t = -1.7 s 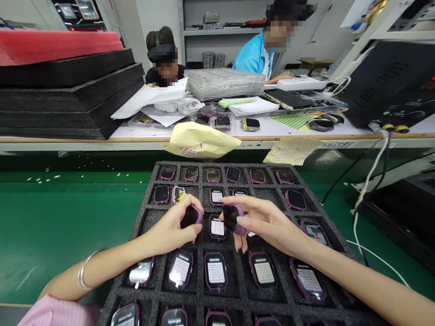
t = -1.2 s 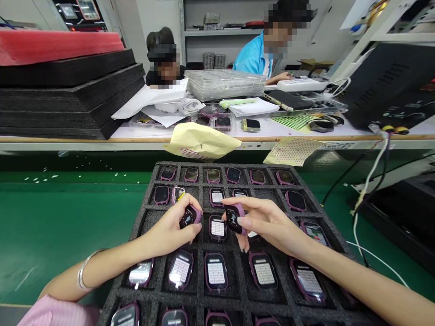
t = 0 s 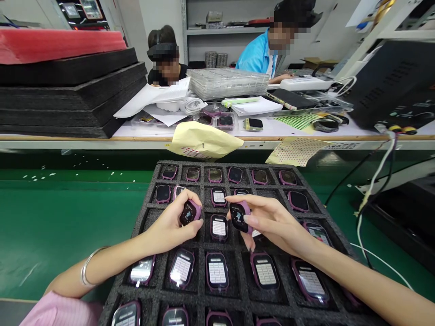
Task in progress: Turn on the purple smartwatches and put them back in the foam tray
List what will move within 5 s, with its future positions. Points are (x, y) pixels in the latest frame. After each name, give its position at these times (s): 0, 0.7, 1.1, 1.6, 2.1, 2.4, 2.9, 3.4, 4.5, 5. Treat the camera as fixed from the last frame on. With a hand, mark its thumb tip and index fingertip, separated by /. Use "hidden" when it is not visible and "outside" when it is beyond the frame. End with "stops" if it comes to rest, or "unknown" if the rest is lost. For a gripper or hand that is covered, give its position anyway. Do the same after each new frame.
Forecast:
purple smartwatch: (190, 213) (187, 212) (186, 211) (201, 214) (202, 214) (202, 213) (199, 214) (178, 218) (156, 229) (156, 229)
purple smartwatch: (240, 216) (244, 215) (243, 216) (236, 213) (237, 215) (238, 215) (240, 219) (267, 193) (273, 203) (273, 203)
purple smartwatch: (163, 193) (163, 193) (163, 193) (163, 193) (163, 193) (163, 193) (163, 193) (163, 193) (164, 193) (179, 184)
purple smartwatch: (298, 200) (298, 200) (298, 200) (298, 200) (298, 200) (298, 200) (298, 200) (298, 200) (300, 196) (264, 176)
left hand: (199, 220)/(199, 211) (199, 217)/(196, 208) (199, 215)/(193, 207) (203, 217)/(212, 203) (203, 220)/(215, 201) (205, 218)/(215, 200) (206, 214)/(211, 201) (184, 229)/(188, 204) (170, 190)/(166, 191) (189, 177)/(191, 176)
right hand: (243, 216)/(224, 197) (248, 218)/(231, 200) (247, 216)/(228, 198) (237, 215)/(224, 195) (236, 216)/(223, 193) (236, 212)/(224, 194) (244, 203)/(225, 194) (260, 202)/(255, 183) (290, 186)/(291, 188) (268, 169)/(253, 159)

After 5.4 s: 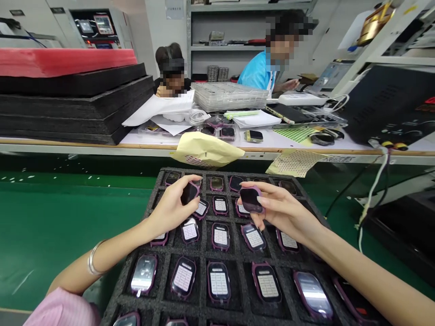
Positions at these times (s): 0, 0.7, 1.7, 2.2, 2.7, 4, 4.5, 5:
purple smartwatch: (190, 193) (190, 200) (184, 197) (181, 194) (199, 199) (200, 210) (199, 207) (197, 208)
purple smartwatch: (251, 199) (247, 205) (251, 201) (258, 201) (242, 205) (242, 213) stops
left hand: (197, 196)/(203, 178) (198, 202)/(202, 180) (191, 200)/(197, 181) (189, 197)/(192, 176) (202, 202)/(206, 187) (208, 217)/(212, 203) (205, 213)/(211, 198) (202, 212)/(210, 197)
right hand: (256, 198)/(241, 184) (254, 205)/(237, 190) (256, 203)/(243, 189) (264, 203)/(251, 187) (244, 208)/(233, 194) (241, 221)/(226, 202) (243, 220)/(225, 200) (244, 216)/(228, 200)

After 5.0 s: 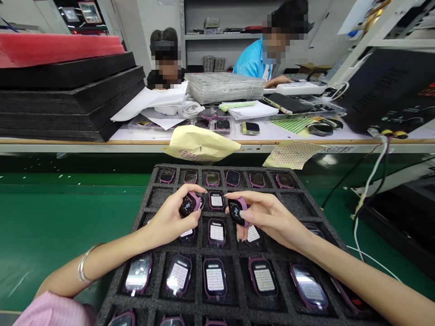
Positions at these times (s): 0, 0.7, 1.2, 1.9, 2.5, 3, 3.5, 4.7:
purple smartwatch: (190, 205) (187, 204) (197, 202) (205, 212) (195, 214) (193, 211) (193, 208) (189, 204)
purple smartwatch: (238, 211) (243, 211) (232, 211) (235, 216) (233, 220) (236, 218) (238, 217) (240, 216)
left hand: (197, 209)/(205, 192) (195, 209)/(202, 193) (208, 216)/(207, 187) (211, 214)/(214, 198) (205, 222)/(210, 207) (202, 217)/(208, 202) (201, 215)/(207, 199) (200, 210)/(202, 193)
right hand: (239, 212)/(224, 195) (245, 213)/(230, 196) (237, 213)/(221, 196) (234, 217)/(223, 200) (234, 224)/(220, 206) (235, 225)/(218, 199) (238, 226)/(220, 201) (243, 220)/(224, 198)

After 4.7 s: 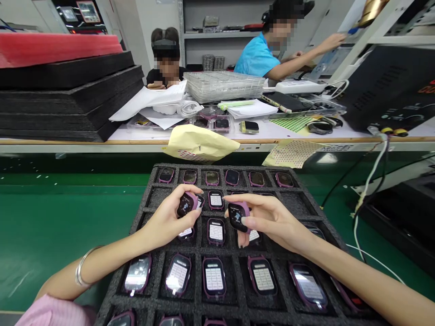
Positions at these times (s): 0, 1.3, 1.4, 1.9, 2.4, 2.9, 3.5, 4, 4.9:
purple smartwatch: (188, 204) (194, 214) (193, 217) (203, 203) (208, 210) (205, 211) (202, 207) (206, 204) (210, 208)
purple smartwatch: (239, 216) (231, 220) (234, 219) (245, 214) (246, 216) (247, 216) (248, 213) (238, 214) (241, 214)
left hand: (199, 209)/(201, 192) (205, 223)/(208, 207) (202, 226)/(208, 212) (212, 208)/(219, 197) (217, 217)/(224, 202) (214, 216)/(221, 204) (212, 213)/(217, 201) (216, 221)/(217, 190) (217, 215)/(218, 198)
right hand: (241, 220)/(223, 197) (233, 223)/(218, 202) (233, 228)/(220, 210) (249, 217)/(227, 196) (251, 221)/(229, 199) (250, 219)/(230, 198) (251, 218)/(233, 197) (245, 215)/(225, 197) (241, 214)/(226, 190)

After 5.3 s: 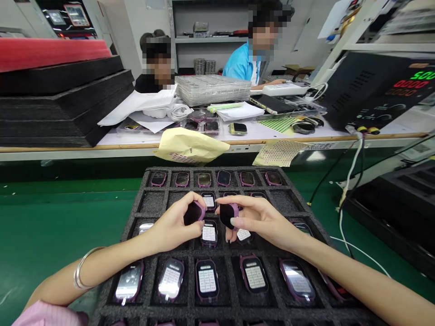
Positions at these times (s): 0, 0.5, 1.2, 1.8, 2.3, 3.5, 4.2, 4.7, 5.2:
purple smartwatch: (229, 216) (230, 217) (231, 216) (233, 216) (236, 214) (234, 214) (234, 215) (237, 215) (281, 192)
left hand: (202, 221)/(205, 210) (201, 221)/(204, 208) (201, 218)/(205, 204) (199, 215)/(203, 202) (196, 215)/(199, 204) (206, 218)/(211, 199) (206, 215)/(210, 200) (211, 209)/(209, 202) (212, 223)/(208, 200)
right hand: (231, 221)/(215, 199) (234, 222)/(214, 198) (235, 221)/(215, 197) (236, 221)/(219, 202) (238, 220)/(223, 201) (232, 215)/(219, 197) (231, 215)/(220, 197) (242, 202)/(223, 195) (273, 203)/(268, 183)

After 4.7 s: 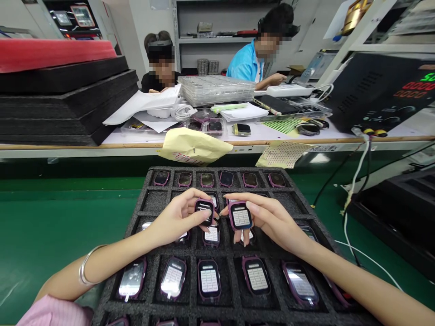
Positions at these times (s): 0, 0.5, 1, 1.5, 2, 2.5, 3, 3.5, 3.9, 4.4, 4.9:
purple smartwatch: (204, 213) (203, 211) (200, 209) (200, 199) (204, 198) (204, 205) (202, 205) (200, 212) (204, 209) (203, 207) (206, 203)
purple smartwatch: (241, 216) (285, 194) (291, 204) stops
purple smartwatch: (277, 180) (277, 180) (282, 183) (278, 175) (243, 197) (246, 207) (251, 211) (272, 218) (269, 214) (274, 216) (246, 207)
left hand: (214, 210)/(212, 202) (215, 224)/(211, 201) (214, 215)/(210, 198) (216, 204)/(212, 187) (215, 203)/(215, 186) (216, 210)/(217, 197) (212, 213)/(215, 201) (218, 219)/(210, 203) (221, 214)/(215, 204) (220, 212)/(214, 200) (214, 209)/(216, 189)
right hand: (245, 203)/(226, 196) (276, 205)/(272, 185) (277, 177)/(280, 183) (266, 176)/(270, 175) (243, 195)/(226, 174) (247, 204)/(226, 189) (246, 209)/(223, 192) (252, 217)/(225, 198) (253, 216)/(227, 196) (262, 215)/(232, 191) (241, 210)/(226, 193)

